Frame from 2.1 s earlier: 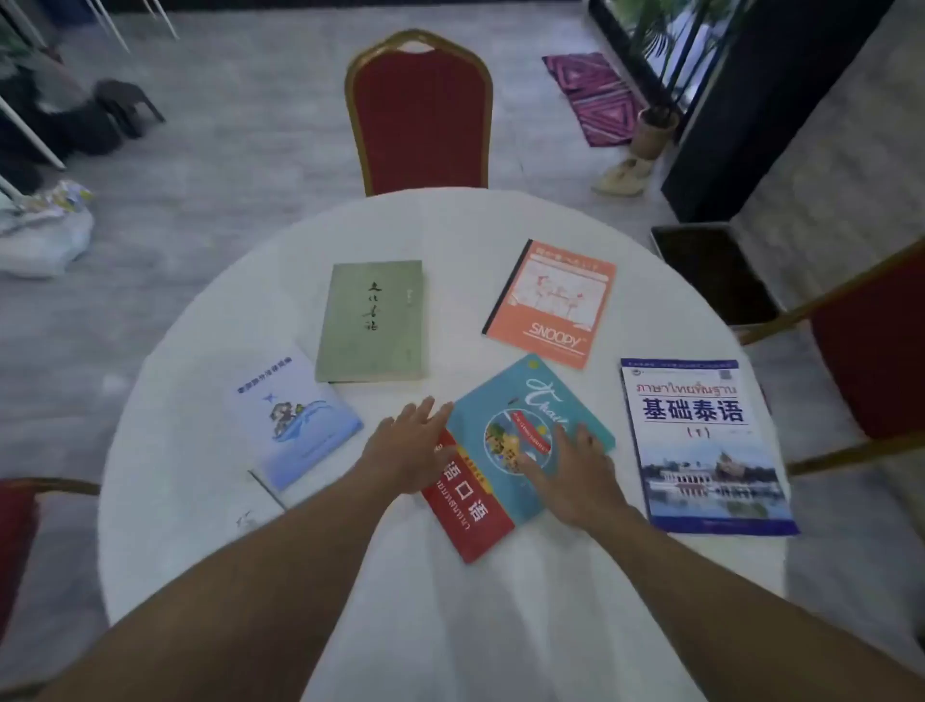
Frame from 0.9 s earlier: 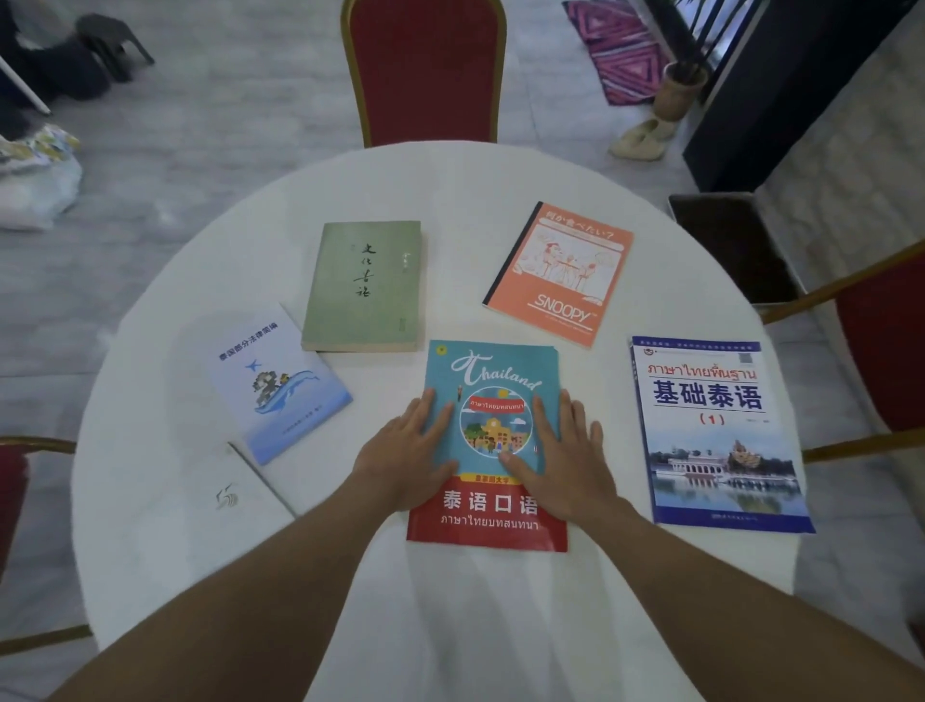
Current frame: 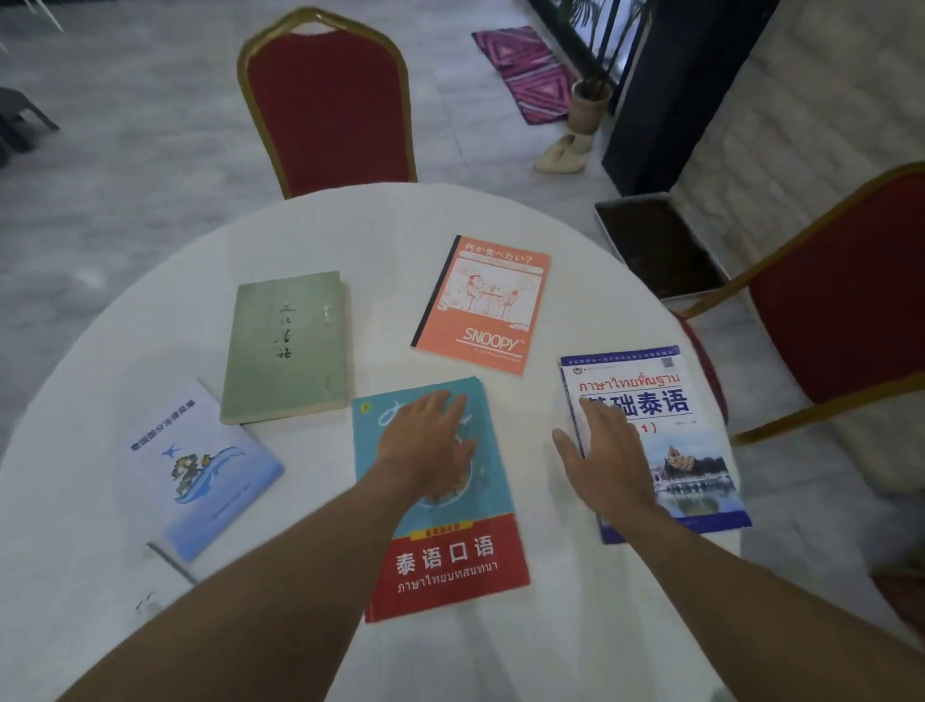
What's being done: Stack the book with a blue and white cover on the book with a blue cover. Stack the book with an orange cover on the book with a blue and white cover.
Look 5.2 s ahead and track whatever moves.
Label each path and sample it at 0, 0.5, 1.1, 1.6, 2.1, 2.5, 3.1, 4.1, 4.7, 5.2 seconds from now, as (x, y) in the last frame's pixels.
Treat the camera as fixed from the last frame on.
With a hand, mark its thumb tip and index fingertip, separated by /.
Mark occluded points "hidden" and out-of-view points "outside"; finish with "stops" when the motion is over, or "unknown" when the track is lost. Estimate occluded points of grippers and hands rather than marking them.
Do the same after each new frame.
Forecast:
blue and white Thai textbook: (652, 439) (645, 444) (599, 439) (466, 475) (437, 487) (437, 488) (440, 504) stops
orange Snoopy notebook: (483, 304) (483, 304) (483, 304) (483, 304) (483, 304) (483, 304) (483, 304) (493, 291) (460, 413) (438, 473)
left hand: (476, 435)/(463, 390) (614, 473)/(582, 447) (549, 461)/(548, 419) (427, 519)/(400, 459) (399, 502)/(362, 474) (399, 511)/(364, 479) (410, 438)/(387, 411) (450, 309)/(447, 299) (411, 486)/(417, 454) (401, 566)/(366, 502)
right hand: (558, 429)/(586, 399) (676, 461)/(713, 452) (611, 475)/(649, 447) (484, 499)/(517, 463) (471, 506)/(486, 474) (474, 510)/(487, 475) (493, 426)/(525, 397) (497, 353)/(528, 339) (496, 469)/(509, 432) (475, 554)/(495, 476)

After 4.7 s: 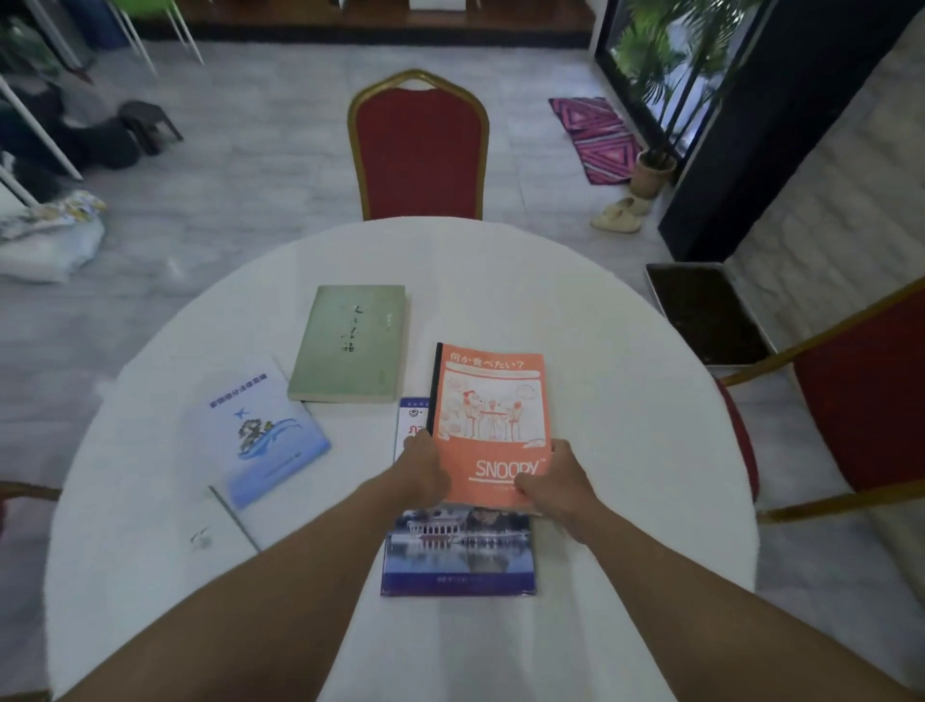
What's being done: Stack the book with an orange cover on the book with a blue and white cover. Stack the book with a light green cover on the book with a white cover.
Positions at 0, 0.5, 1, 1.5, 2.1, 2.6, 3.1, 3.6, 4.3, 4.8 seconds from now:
orange Snoopy notebook: (491, 426) (463, 477) (461, 495) (462, 496) (476, 504) (473, 487) stops
left hand: (438, 481)/(447, 456) (417, 554)/(395, 491) (418, 532)/(393, 482) (423, 535)/(398, 472) (434, 541)/(414, 481) (412, 502)/(387, 455) (303, 413)/(281, 384) (303, 398)/(296, 362) (233, 468)/(209, 449) (211, 451)/(201, 433)
right hand: (518, 481)/(535, 451) (487, 556)/(515, 489) (480, 544)/(516, 489) (493, 526)/(514, 494) (506, 545)/(528, 507) (485, 486)/(526, 452) (373, 407)/(402, 370) (368, 381)/(391, 347) (280, 456)/(315, 426) (297, 443)/(304, 421)

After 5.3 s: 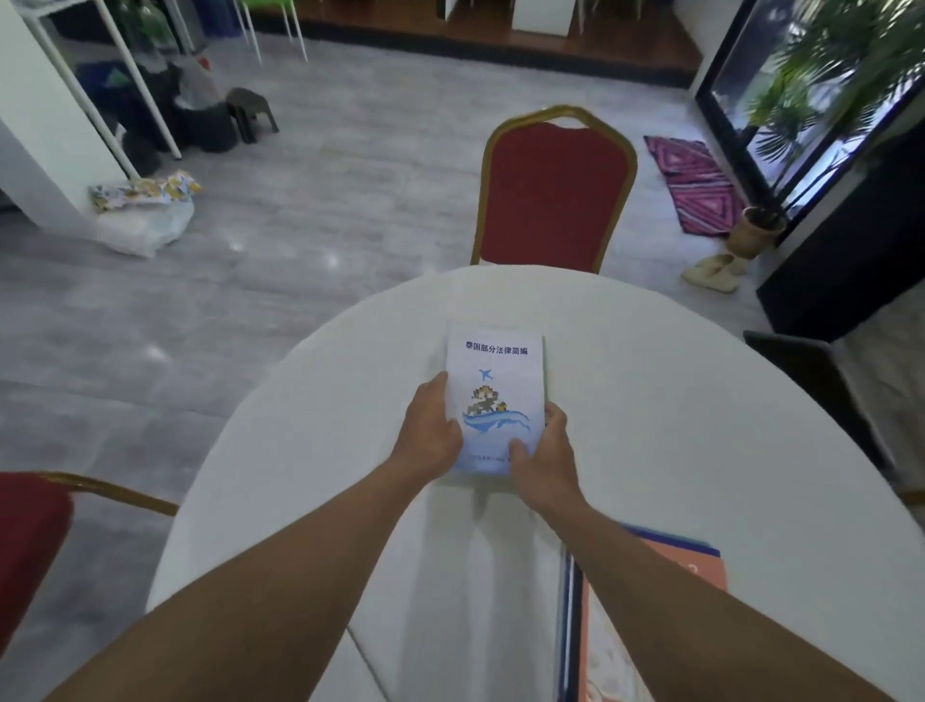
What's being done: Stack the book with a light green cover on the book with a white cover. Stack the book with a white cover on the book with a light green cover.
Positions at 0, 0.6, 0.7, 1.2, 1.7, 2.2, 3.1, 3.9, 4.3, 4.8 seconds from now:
light blue and white cartoon booklet: (494, 401) (500, 397) (499, 398) (503, 374) (503, 374) (503, 374) (503, 374) hidden hidden hidden
white book with small emblem: (347, 676) (347, 676) (347, 676) (347, 676) (347, 676) (347, 698) (492, 430) (494, 403) (494, 412) (488, 451)
left hand: (452, 424)/(448, 383) (466, 416)/(459, 391) (464, 418)/(456, 388) (397, 479)/(377, 448) (277, 700)/(234, 676) outside (452, 422)/(453, 396) (470, 384)/(440, 380) (478, 389)/(450, 370) (454, 467)/(459, 422)
right hand: (523, 446)/(538, 410) (518, 430)/(546, 407) (518, 429)/(549, 405) (463, 479)/(486, 442) (352, 653)/(383, 595) outside/(381, 667) (528, 430)/(538, 420) (513, 396)/(537, 406) (508, 409)/(539, 394) (506, 474)/(518, 428)

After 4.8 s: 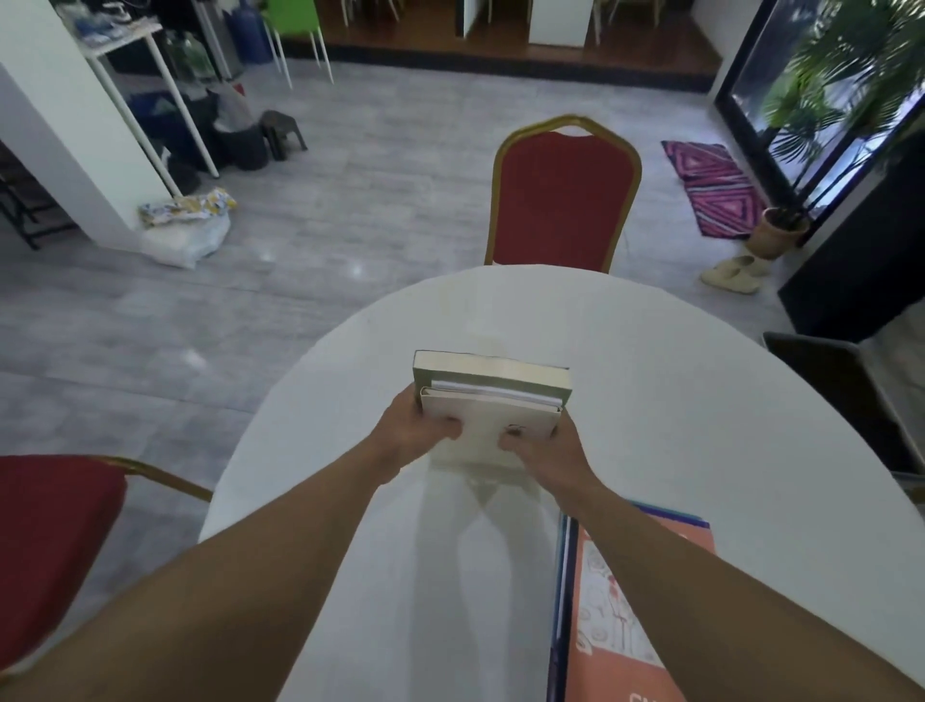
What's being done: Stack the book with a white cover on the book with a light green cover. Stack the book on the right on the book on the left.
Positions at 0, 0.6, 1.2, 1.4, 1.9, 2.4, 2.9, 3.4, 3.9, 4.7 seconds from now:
orange Snoopy notebook: (636, 615) (636, 615) (636, 615) (636, 615) (636, 615) (637, 630) (656, 632) (707, 590) (697, 589) (661, 622)
thick light green book: (491, 376) (491, 368) (477, 459) (476, 466) stops
white book with small emblem: (487, 427) (487, 429) (478, 463) stops
left hand: (455, 436)/(460, 399) (450, 431)/(450, 397) (450, 438)/(430, 449) (449, 444)/(426, 462) (512, 448)/(488, 423) (604, 578)/(553, 544) (610, 566)/(595, 552) (637, 524)/(636, 493) (637, 578)/(635, 536) (611, 583)/(581, 568)
right hand: (503, 446)/(515, 407) (506, 438)/(515, 410) (498, 451)/(512, 454) (500, 454)/(529, 461) (553, 463)/(586, 453) (647, 591)/(706, 581) (673, 596)/(703, 580) (748, 549)/(755, 527) (733, 604)/(746, 573) (711, 624)/(722, 622)

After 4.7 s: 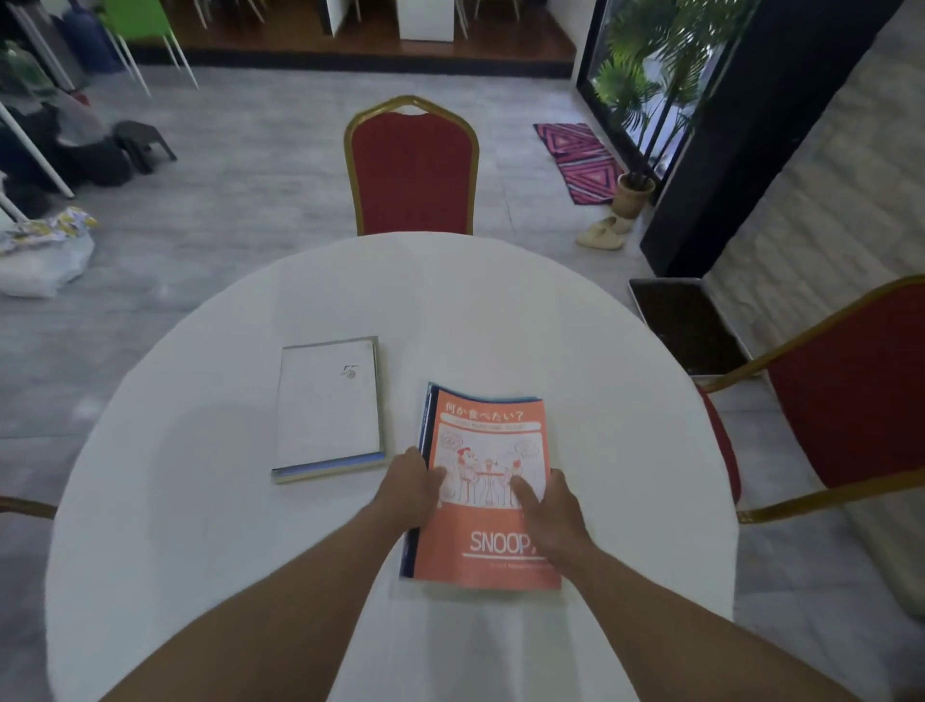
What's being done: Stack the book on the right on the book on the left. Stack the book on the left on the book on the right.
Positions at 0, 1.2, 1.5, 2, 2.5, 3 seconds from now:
orange Snoopy notebook: (484, 488) (483, 511) stops
thick light green book: (330, 408) (330, 408) (332, 404) (337, 386) (445, 439) (479, 497)
white book with small emblem: (327, 404) (327, 404) (331, 402) (334, 385) (444, 440) (479, 497)
left hand: (438, 465)/(420, 463) (302, 404)/(280, 409) (306, 416)/(282, 430) (298, 398)/(284, 397) (395, 433)/(378, 439) (431, 487)/(416, 492)
right hand: (516, 476)/(532, 478) (376, 395)/(415, 383) (331, 407)/(377, 404) (338, 391)/(386, 387) (477, 419)/(489, 420) (511, 475)/(534, 481)

